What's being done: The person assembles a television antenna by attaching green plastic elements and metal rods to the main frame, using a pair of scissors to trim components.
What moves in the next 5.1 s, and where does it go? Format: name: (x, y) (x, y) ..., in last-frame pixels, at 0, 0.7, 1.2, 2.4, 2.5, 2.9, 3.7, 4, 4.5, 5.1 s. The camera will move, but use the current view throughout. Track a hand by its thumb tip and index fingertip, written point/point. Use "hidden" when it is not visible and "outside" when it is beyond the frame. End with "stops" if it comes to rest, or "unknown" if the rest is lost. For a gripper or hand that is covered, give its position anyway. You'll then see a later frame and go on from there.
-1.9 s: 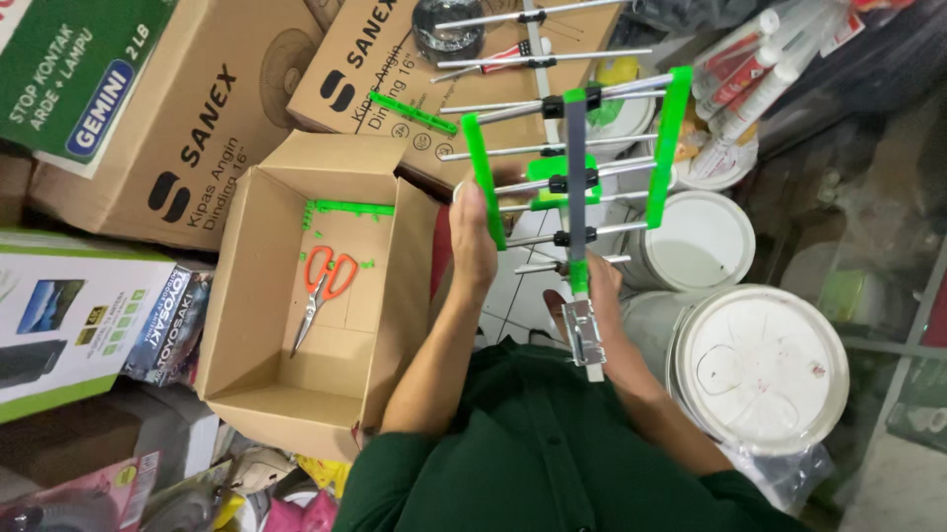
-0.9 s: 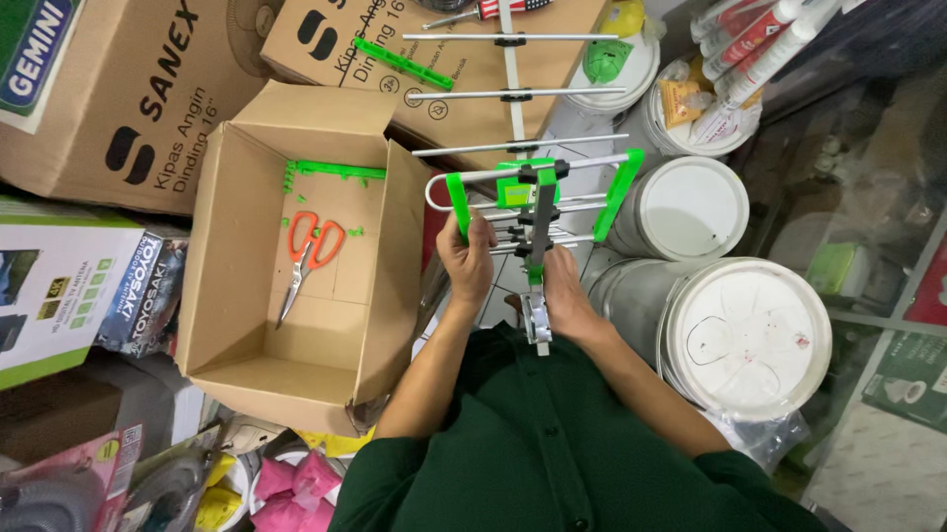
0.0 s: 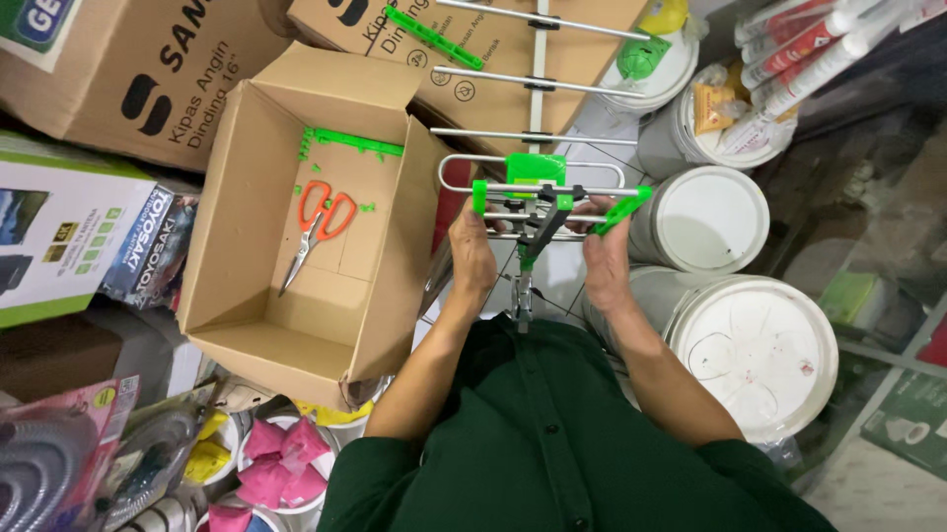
TV antenna with metal rods and green fittings: (536, 171) (532, 170) (539, 166) (541, 168) (542, 167) (548, 168) (547, 171) (549, 173) (555, 185) (574, 220)
left hand: (469, 208)/(498, 208) (478, 217)/(471, 187) (505, 213)/(494, 187) (478, 239)/(513, 234) (484, 241)/(517, 236) (497, 243)/(521, 241) (532, 260)/(529, 240) (537, 262)/(531, 240) (514, 265)/(517, 246) (469, 273)/(484, 282)
right hand: (592, 233)/(596, 197) (600, 221)/(595, 199) (607, 223)/(608, 196) (616, 220)/(614, 188) (625, 224)/(615, 189) (603, 240)/(594, 233) (554, 241)/(545, 233) (538, 230)/(534, 224) (548, 239)/(543, 225) (558, 267)/(554, 260)

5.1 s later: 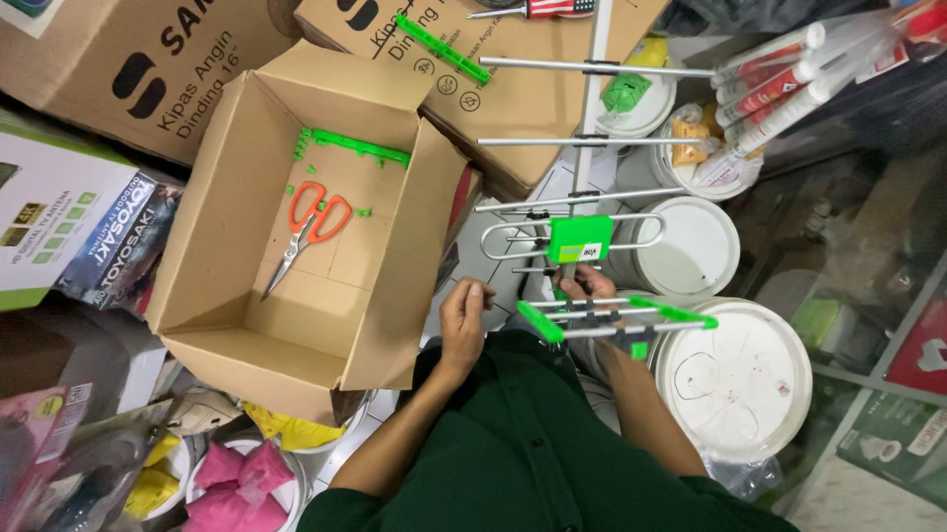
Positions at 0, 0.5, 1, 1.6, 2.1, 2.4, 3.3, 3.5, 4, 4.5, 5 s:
TV antenna with metal rods and green fittings: (580, 238) (586, 258) (579, 220) (566, 182) (555, 185) (554, 187) (540, 191) stops
left hand: (477, 286)/(490, 296) (489, 262)/(496, 255) (496, 282)/(498, 250) (516, 288)/(484, 242) (530, 295)/(495, 249) (527, 293)/(494, 249) (510, 337)/(503, 322) (447, 349)/(437, 335) (239, 348)/(216, 329) (251, 315)/(191, 266) (245, 303)/(196, 259)
right hand: (562, 284)/(558, 277) (567, 295)/(564, 291) (579, 276)/(571, 267) (557, 237)/(550, 224) (547, 236)/(540, 236) (570, 258)/(569, 246) (505, 321)/(504, 316) (453, 330)/(449, 323) (297, 354)/(280, 339) (287, 215)/(281, 188) (334, 166)/(339, 160)

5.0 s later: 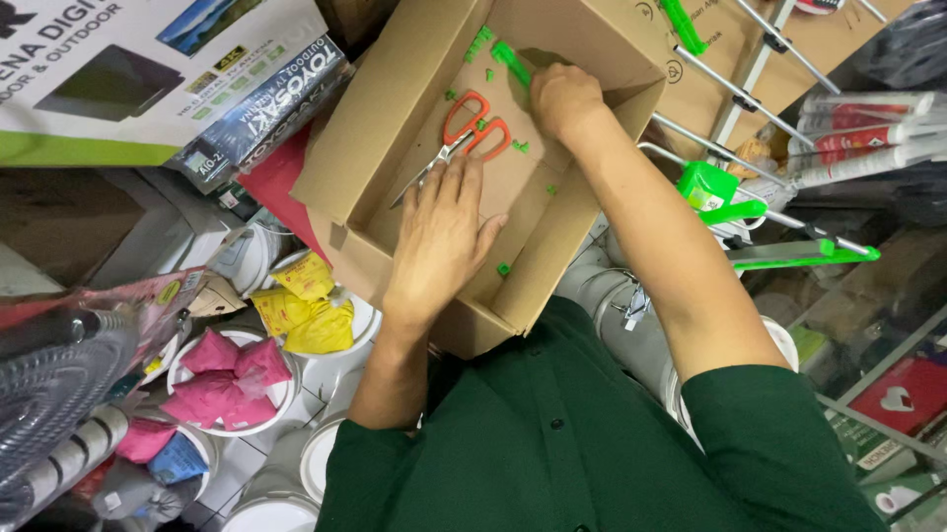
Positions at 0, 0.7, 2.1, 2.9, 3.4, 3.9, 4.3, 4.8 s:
TV antenna with metal rods and green fittings: (707, 185) (707, 185) (675, 182) (678, 181) (722, 194) (741, 191) (761, 191) (802, 213)
green plastic strip: (518, 68) (497, 71) (627, 286) (622, 268) (675, 293) (710, 308) (722, 316) (757, 347)
left hand: (502, 219)/(470, 157) (506, 213)/(478, 146) (638, 274)/(641, 266) (627, 263)/(633, 263) (641, 268)/(645, 264) (662, 276)/(663, 271) (706, 296)/(705, 287) (726, 301)/(730, 276)
right hand: (545, 97)/(547, 92) (538, 107)/(544, 95) (659, 294)/(659, 286) (657, 290)/(654, 282) (706, 308)/(693, 301) (743, 324)/(730, 302) (763, 335)/(739, 323) (808, 362)/(779, 341)

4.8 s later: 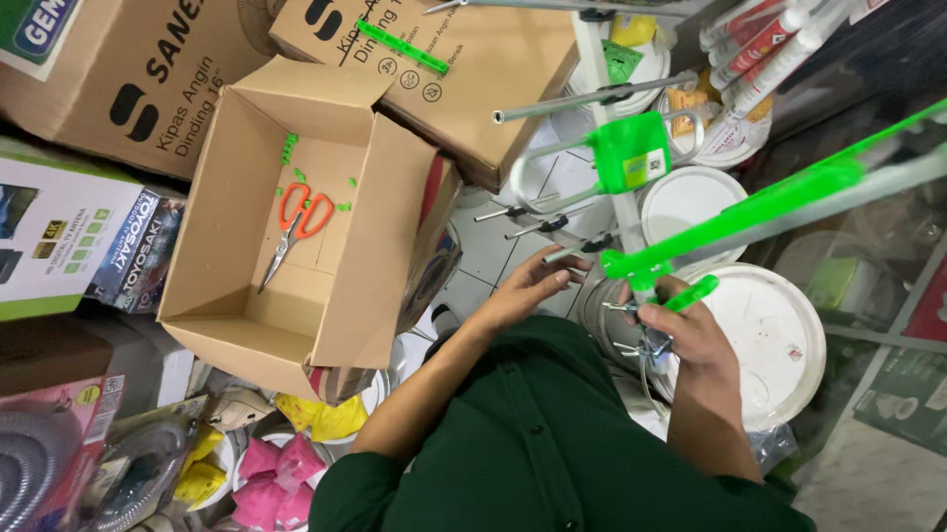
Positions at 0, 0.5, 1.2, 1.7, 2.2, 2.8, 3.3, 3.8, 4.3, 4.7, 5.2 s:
TV antenna with metal rods and green fittings: (627, 152) (598, 140) (551, 121) (517, 125) (529, 154) (509, 148) (513, 157) (513, 156) (513, 147) (525, 135) (528, 131)
green plastic strip: (690, 294) (659, 269) (618, 231) (606, 260) (608, 299) (559, 262) (545, 269) (538, 278) (542, 275) (592, 261) (646, 135)
left hand: (562, 274)/(571, 245) (593, 276)/(618, 238) (587, 250)/(577, 220) (561, 238)/(547, 225) (571, 265)/(547, 242) (531, 239)/(517, 226) (529, 248)/(501, 225) (527, 231)/(496, 212) (560, 183)/(525, 145) (562, 162)/(543, 143) (551, 160)/(534, 136)
right hand: (646, 312)/(626, 296) (616, 282)/(597, 258) (606, 261)/(562, 223) (554, 281)/(538, 253) (564, 328)/(536, 287) (525, 289)/(507, 264) (517, 288)/(506, 266) (513, 294)/(504, 273) (521, 295)/(511, 284) (576, 272)/(568, 258) (634, 155)/(631, 123)

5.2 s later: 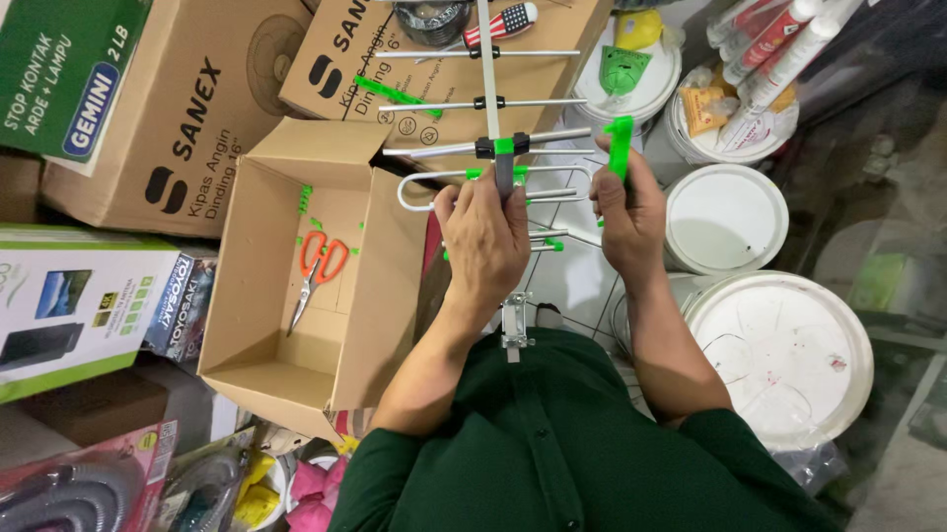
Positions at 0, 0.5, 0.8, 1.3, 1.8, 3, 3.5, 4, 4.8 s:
TV antenna with metal rods and green fittings: (497, 163) (498, 165) (500, 168) (497, 169) (493, 170) (496, 174) (499, 174) (502, 178) (505, 190)
green plastic strip: (617, 157) (596, 166) (595, 172) (590, 170) (585, 178) (589, 178) (590, 181) (588, 186) (592, 203)
left hand: (522, 188)/(503, 166) (522, 190)/(502, 166) (523, 192)/(499, 166) (519, 191)/(498, 165) (516, 193)/(493, 164) (518, 193)/(495, 167) (521, 196)/(496, 170) (524, 199)/(500, 173) (533, 219)/(515, 209)
right hand: (607, 176)/(602, 145) (594, 185)/(589, 141) (591, 191)/(584, 160) (584, 209)/(584, 158) (572, 243)/(569, 203) (591, 233)/(574, 217) (584, 235)/(583, 194) (566, 246)/(584, 196) (550, 258)/(543, 238)

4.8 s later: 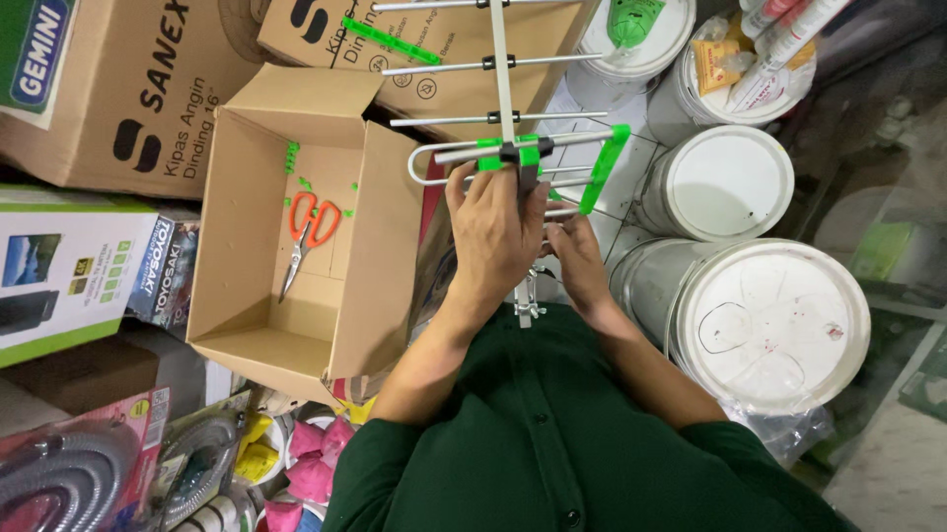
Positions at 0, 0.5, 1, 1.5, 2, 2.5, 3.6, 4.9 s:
TV antenna with metal rods and green fittings: (511, 152) (511, 151) (510, 155) (509, 158) (502, 144) (485, 131) (494, 124) (495, 180)
green plastic strip: (604, 168) (593, 167) (589, 184) (592, 190) (590, 180) (583, 184) (583, 169) (603, 207)
green plastic strip: (391, 41) (391, 41) (391, 41) (391, 41) (391, 41) (391, 41) (508, 20) (509, 253)
left hand: (543, 185)/(523, 173) (530, 181)/(515, 182) (528, 201)/(507, 187) (530, 213)/(502, 190) (521, 197)/(504, 186) (525, 196)/(506, 189) (523, 189)/(500, 172) (499, 259)/(496, 229)
right hand: (553, 227)/(546, 205) (541, 210)/(533, 192) (538, 211)/(527, 204) (528, 232)/(532, 194) (652, 234)/(627, 224) (485, 39)/(472, 13) (592, 44)/(592, 9) (513, 257)/(521, 227)

